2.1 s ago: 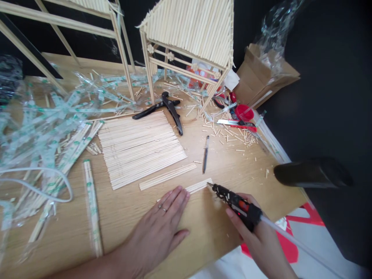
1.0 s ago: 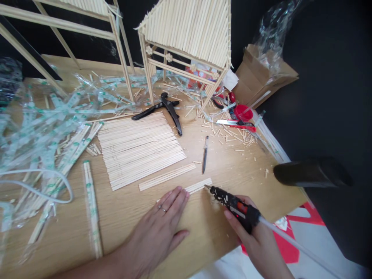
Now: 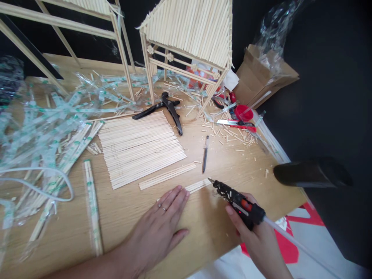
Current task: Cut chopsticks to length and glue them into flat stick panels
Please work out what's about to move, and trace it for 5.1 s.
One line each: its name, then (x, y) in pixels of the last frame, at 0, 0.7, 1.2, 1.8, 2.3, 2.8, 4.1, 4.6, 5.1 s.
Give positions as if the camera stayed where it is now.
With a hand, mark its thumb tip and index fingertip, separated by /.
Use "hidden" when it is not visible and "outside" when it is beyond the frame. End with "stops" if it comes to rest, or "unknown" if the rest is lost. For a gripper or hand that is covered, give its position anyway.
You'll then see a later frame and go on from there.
black hot glue gun: (240, 204) (211, 187) (208, 186) (209, 187) (209, 187) (210, 186) (201, 216) (195, 214) (196, 212)
left hand: (186, 227)/(189, 196) (187, 230)/(190, 196) (187, 229)/(190, 196) (158, 224)/(174, 207) (155, 211)/(164, 203) (157, 206)/(153, 209) (154, 206)/(156, 204) stops
right hand: (229, 206)/(232, 201) (200, 190)/(200, 183) (200, 189)/(200, 187) (199, 188)/(201, 188) (201, 189)/(201, 188) (202, 189)/(201, 187) (190, 226)/(197, 227) (186, 226)/(193, 227) (189, 224)/(190, 222)

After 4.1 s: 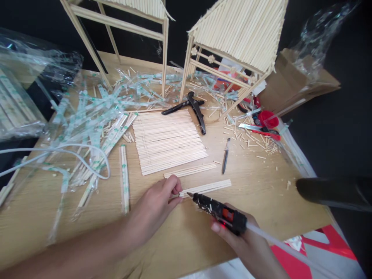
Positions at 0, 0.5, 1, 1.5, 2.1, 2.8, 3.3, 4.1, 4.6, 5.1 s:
black hot glue gun: (221, 213) (216, 210) (217, 209) (227, 205) (247, 202) (221, 207) (215, 206) (218, 206) (236, 202) (248, 200)
right hand: (212, 221)/(216, 223) (207, 220)/(212, 222) (210, 219)/(210, 217) (220, 214)/(222, 220) (237, 207)/(239, 214) (213, 216)/(209, 213) (209, 217)/(205, 217) (212, 213)/(209, 213) (228, 209)/(223, 204) (239, 206)/(240, 212)

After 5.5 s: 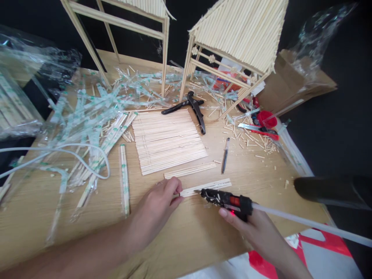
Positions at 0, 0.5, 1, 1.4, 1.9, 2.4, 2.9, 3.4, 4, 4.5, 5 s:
black hot glue gun: (228, 201) (252, 198) (229, 201) (265, 204) (245, 203) (227, 203) (248, 202) (231, 203) (216, 205) stops
right hand: (222, 209)/(215, 202) (243, 204)/(249, 218) (223, 209)/(216, 199) (253, 210)/(249, 212) (237, 209)/(239, 221) (221, 212)/(214, 204) (239, 209)/(241, 218) (225, 211)/(216, 198) (210, 214)/(202, 194) stops

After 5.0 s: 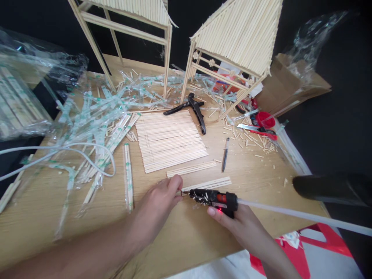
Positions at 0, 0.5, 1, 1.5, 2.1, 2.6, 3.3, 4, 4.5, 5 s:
black hot glue gun: (215, 199) (217, 197) (216, 197) (248, 192) (240, 195) (265, 193) (267, 184) stops
left hand: (177, 196)/(179, 195) (179, 196)/(179, 194) (180, 195)/(179, 194) (178, 195)/(178, 195) (178, 195)/(178, 194) (179, 195)/(179, 194) (183, 195)/(185, 186) (197, 190)/(202, 183) (197, 191)/(201, 186) (196, 189)/(198, 186)
right hand: (210, 209)/(202, 189) (211, 206)/(204, 189) (211, 205)/(203, 187) (239, 198)/(235, 199) (232, 202)/(226, 195) (252, 198)/(250, 202) (254, 190)/(261, 187) (227, 187)/(222, 176) (226, 183)/(221, 179) (225, 183)/(221, 180)

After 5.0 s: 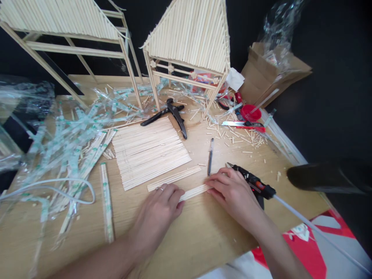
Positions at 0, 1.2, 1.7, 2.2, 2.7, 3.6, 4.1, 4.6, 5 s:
left hand: (180, 200)/(183, 196) (180, 200)/(184, 198) (180, 199)/(184, 198) (179, 199)/(183, 197) (179, 200)/(184, 196) (175, 203)/(184, 190) (177, 200)/(182, 180) (160, 184)/(164, 183) (160, 185)/(163, 185)
right hand: (209, 189)/(205, 186) (203, 191)/(198, 188) (201, 189)/(199, 193) (211, 190)/(205, 181) (214, 188)/(210, 189) (195, 194)/(192, 197) (194, 186)/(190, 186) (182, 177)/(179, 176) (189, 175)/(186, 168)

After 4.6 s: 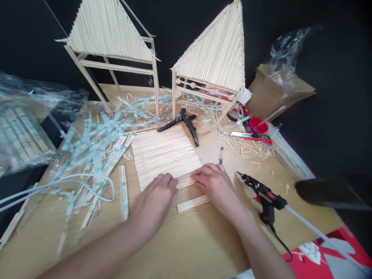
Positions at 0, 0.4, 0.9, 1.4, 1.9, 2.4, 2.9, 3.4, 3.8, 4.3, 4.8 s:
narrow strip of chopsticks: (201, 201) (201, 201) (201, 201) (201, 201) (201, 201) (201, 201) (201, 201) (200, 200) (200, 202) (200, 205) (198, 193)
narrow strip of chopsticks: (185, 181) (188, 179) (188, 180) (187, 184) (134, 147) (134, 156) (133, 157) (149, 152) (150, 154) (153, 154) (143, 154)
left hand: (174, 188)/(177, 187) (174, 188)/(176, 188) (174, 190)/(174, 190) (169, 196)/(170, 197) (138, 160)/(133, 162) (139, 168)/(140, 173) (140, 169)/(140, 175) (150, 164)/(147, 170) (157, 167)/(149, 168) (159, 169)/(149, 168) (152, 165)/(143, 161)
right hand: (194, 182)/(192, 181) (201, 181)/(199, 173) (219, 166)/(215, 166) (215, 174)/(211, 172) (208, 184)/(202, 187) (178, 178)/(173, 181) (167, 165)/(162, 170) (218, 204)/(200, 190) (218, 203)/(205, 199) (215, 202)/(208, 203) (211, 196)/(205, 194)

